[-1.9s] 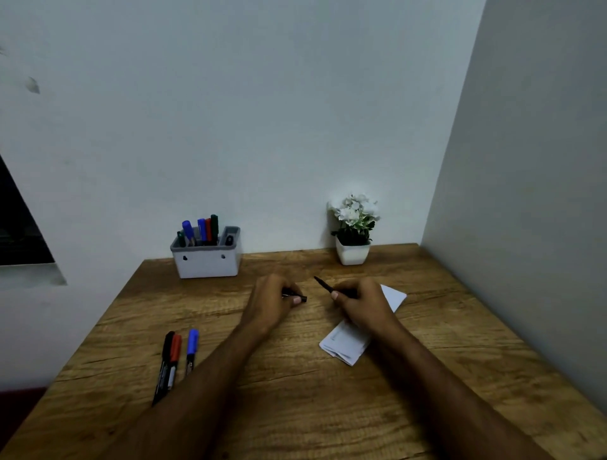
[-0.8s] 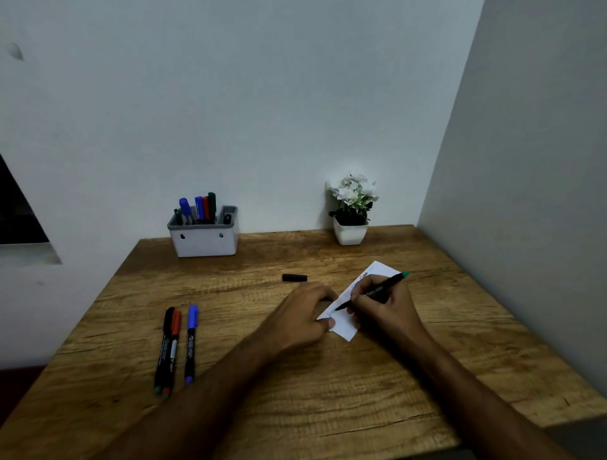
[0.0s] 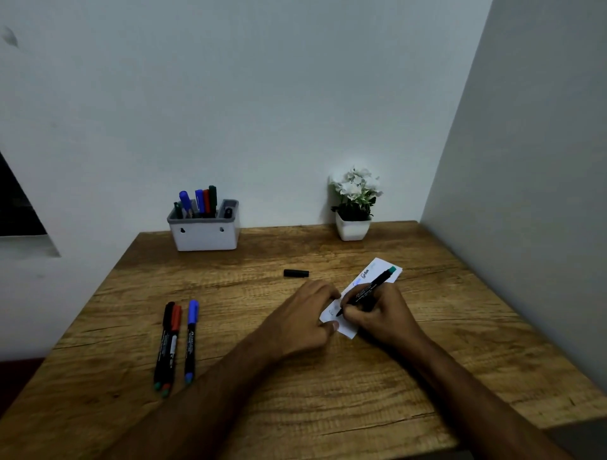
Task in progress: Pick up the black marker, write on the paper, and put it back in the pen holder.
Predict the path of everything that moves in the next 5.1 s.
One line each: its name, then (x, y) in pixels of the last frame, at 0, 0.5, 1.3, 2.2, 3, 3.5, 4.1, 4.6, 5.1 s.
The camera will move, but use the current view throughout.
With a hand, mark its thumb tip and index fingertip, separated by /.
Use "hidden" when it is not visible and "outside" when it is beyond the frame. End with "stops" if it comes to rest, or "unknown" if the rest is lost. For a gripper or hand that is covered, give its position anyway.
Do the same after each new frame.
black marker: (368, 290) (368, 288) (371, 285) (377, 265) (370, 261) (359, 265) (338, 266) (261, 257) (167, 217)
black marker cap: (296, 273) (296, 273) (296, 273) hidden (308, 266) (312, 270) (304, 268) (248, 234) (155, 201)
left hand: (340, 321)/(343, 295) (339, 320)/(342, 297) (338, 320)/(341, 295) (323, 285)/(323, 264) (305, 270)/(310, 265) (319, 274)/(325, 268) (306, 274)/(309, 265) (258, 248)/(258, 239) (167, 210)/(162, 201)
right hand: (348, 305)/(342, 311) (347, 304)/(341, 307) (348, 301)/(345, 297) (355, 267)/(348, 266) (356, 257)/(348, 256) (347, 263)/(344, 264) (325, 265)/(324, 268) (263, 270)/(264, 274) (198, 249)/(198, 241)

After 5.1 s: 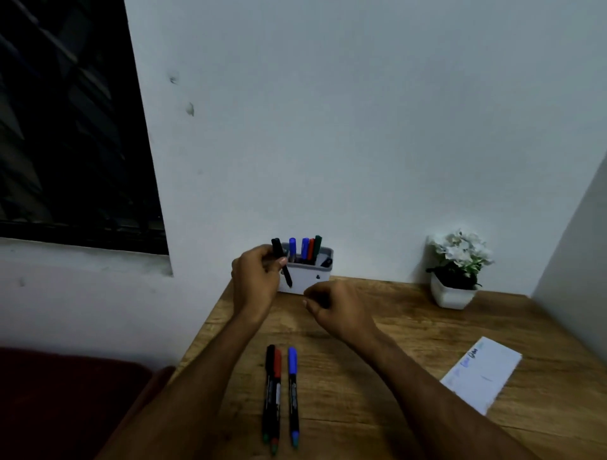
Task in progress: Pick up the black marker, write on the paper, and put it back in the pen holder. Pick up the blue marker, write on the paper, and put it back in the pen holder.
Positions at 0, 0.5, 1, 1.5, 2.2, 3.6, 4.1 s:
black marker: (283, 263) (276, 243) (279, 253) stops
black marker cap: (277, 248) (274, 227) (279, 248) stops
blue marker: (293, 396) (293, 396) (293, 396) (293, 396) (324, 346) (522, 352) (515, 375)
blue marker cap: (292, 360) (292, 360) (292, 360) (292, 360) (312, 334) (418, 350) (410, 348)
left hand: (285, 257)/(281, 248) (278, 237)/(273, 230) (277, 257)/(272, 250) (286, 315)/(290, 305) (314, 339)/(322, 326) (434, 358)/(436, 344) (462, 411)/(456, 376)
right hand: (305, 297)/(304, 288) (301, 295)/(298, 287) (301, 304)/(297, 298) (297, 338)/(298, 341) (312, 344)/(321, 348) (493, 350)/(485, 338) (479, 377)/(471, 372)

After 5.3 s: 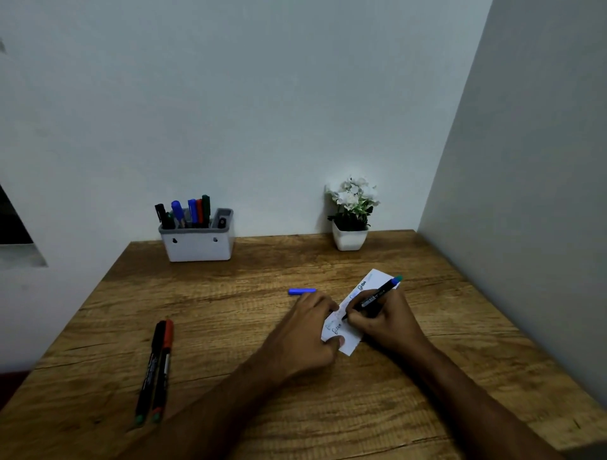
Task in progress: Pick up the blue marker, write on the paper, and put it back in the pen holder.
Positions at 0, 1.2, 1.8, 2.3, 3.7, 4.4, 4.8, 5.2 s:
blue marker: (372, 298) (378, 294) (394, 279) (383, 281) (326, 269) (230, 248) (224, 198) (223, 216)
blue marker cap: (302, 291) (302, 291) (305, 291) (308, 292) (295, 271) (231, 227) (235, 180) (224, 206)
left hand: (346, 335)/(342, 304) (345, 336)/(342, 306) (328, 309)/(330, 287) (304, 293)/(308, 288) (293, 276)/(303, 264) (232, 234)/(228, 217) (208, 227)/(201, 211) (210, 238)/(205, 224)
right hand: (350, 313)/(346, 311) (354, 309)/(352, 310) (367, 289)/(361, 285) (362, 283)/(355, 278) (324, 268)/(318, 268) (235, 244)/(231, 242) (228, 192)/(232, 188) (221, 210)/(229, 209)

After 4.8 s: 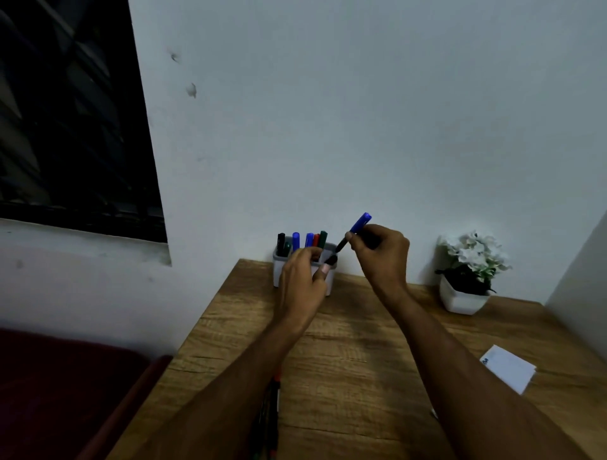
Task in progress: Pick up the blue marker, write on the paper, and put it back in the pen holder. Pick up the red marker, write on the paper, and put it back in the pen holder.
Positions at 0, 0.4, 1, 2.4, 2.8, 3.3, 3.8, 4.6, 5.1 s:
blue marker: (346, 239) (334, 253) stops
blue marker cap: (360, 223) (337, 244) (336, 251) stops
red marker: (274, 413) (274, 413) (274, 413) (304, 382) (361, 346) (415, 356) (476, 368) (558, 365) (536, 382)
red marker cap: hidden hidden hidden (289, 355) (339, 339) (400, 346) (406, 347) (403, 352) (403, 352)
left hand: (326, 264)/(321, 248) (322, 275)/(318, 259) (317, 287)/(315, 270) (281, 346)/(299, 333) (342, 334)/(344, 330) (395, 338)/(402, 339) (411, 346)/(408, 342) (448, 374)/(456, 357) (474, 419)/(473, 386)
right hand: (350, 234)/(353, 230) (333, 247)/(338, 246) (343, 260)/(346, 252) (293, 362)/(305, 370) (349, 342)/(343, 337) (402, 347)/(406, 370) (464, 342)/(454, 327) (515, 353)/(514, 358) (494, 388)/(489, 387)

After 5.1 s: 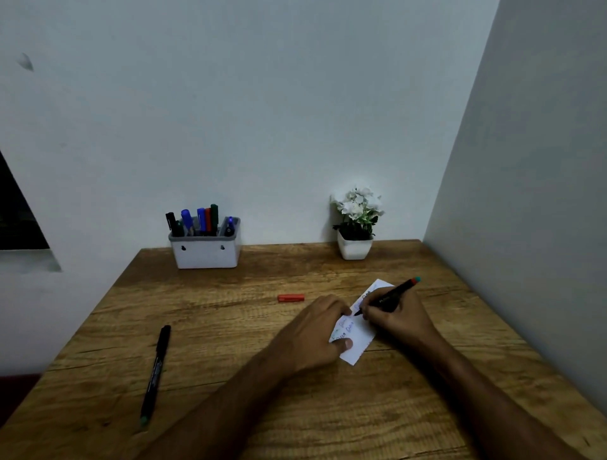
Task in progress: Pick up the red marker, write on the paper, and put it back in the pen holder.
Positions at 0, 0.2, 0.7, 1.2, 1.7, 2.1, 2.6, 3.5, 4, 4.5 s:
red marker: (389, 296) (388, 299) (385, 301) (385, 298) (387, 296) (386, 298) (392, 291) (396, 281) (400, 278) (378, 279)
red marker cap: (291, 298) (291, 298) (291, 298) (291, 298) (291, 298) (291, 298) (291, 298) (300, 297) (304, 282) (317, 288)
left hand: (351, 338)/(352, 312) (352, 338)/(353, 311) (353, 338)/(353, 311) (354, 338)/(353, 311) (353, 337)/(353, 309) (353, 337)/(351, 310) (353, 335)/(352, 306) (301, 296)/(302, 298) (308, 283)/(312, 278) (316, 290)/(326, 283)
right hand: (367, 310)/(361, 310) (365, 311)/(358, 310) (363, 313)/(358, 316) (364, 310)/(356, 313) (365, 307)/(358, 309) (365, 307)/(359, 309) (369, 301)/(362, 301) (369, 285)/(369, 283) (378, 276)/(370, 272) (358, 279)/(357, 282)

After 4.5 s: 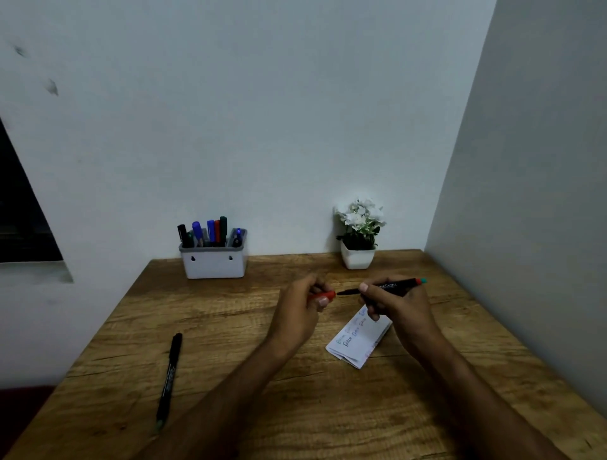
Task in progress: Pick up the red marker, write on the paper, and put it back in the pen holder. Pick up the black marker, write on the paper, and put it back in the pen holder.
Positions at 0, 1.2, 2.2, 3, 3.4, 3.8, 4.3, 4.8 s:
red marker: (382, 286) (336, 295) (247, 209) (239, 230) stops
red marker cap: (323, 296) (308, 296) (254, 194) (239, 226) stops
black marker: (169, 380) (169, 380) (169, 380) (169, 380) (169, 380) (188, 375) (210, 369) (307, 308)
left hand: (321, 298)/(332, 291) (317, 301)/(320, 291) (234, 264)/(224, 247) (223, 276)/(219, 259) (211, 299)/(208, 288) (191, 332)/(187, 321) (211, 312)/(211, 307) (282, 280)/(288, 276)
right hand: (362, 286)/(362, 289) (350, 293)/(354, 275) (250, 208)/(255, 199) (248, 235)/(249, 226) (247, 271)/(248, 261) (245, 306)/(242, 296) (248, 311)/(245, 307) (302, 301)/(300, 310)

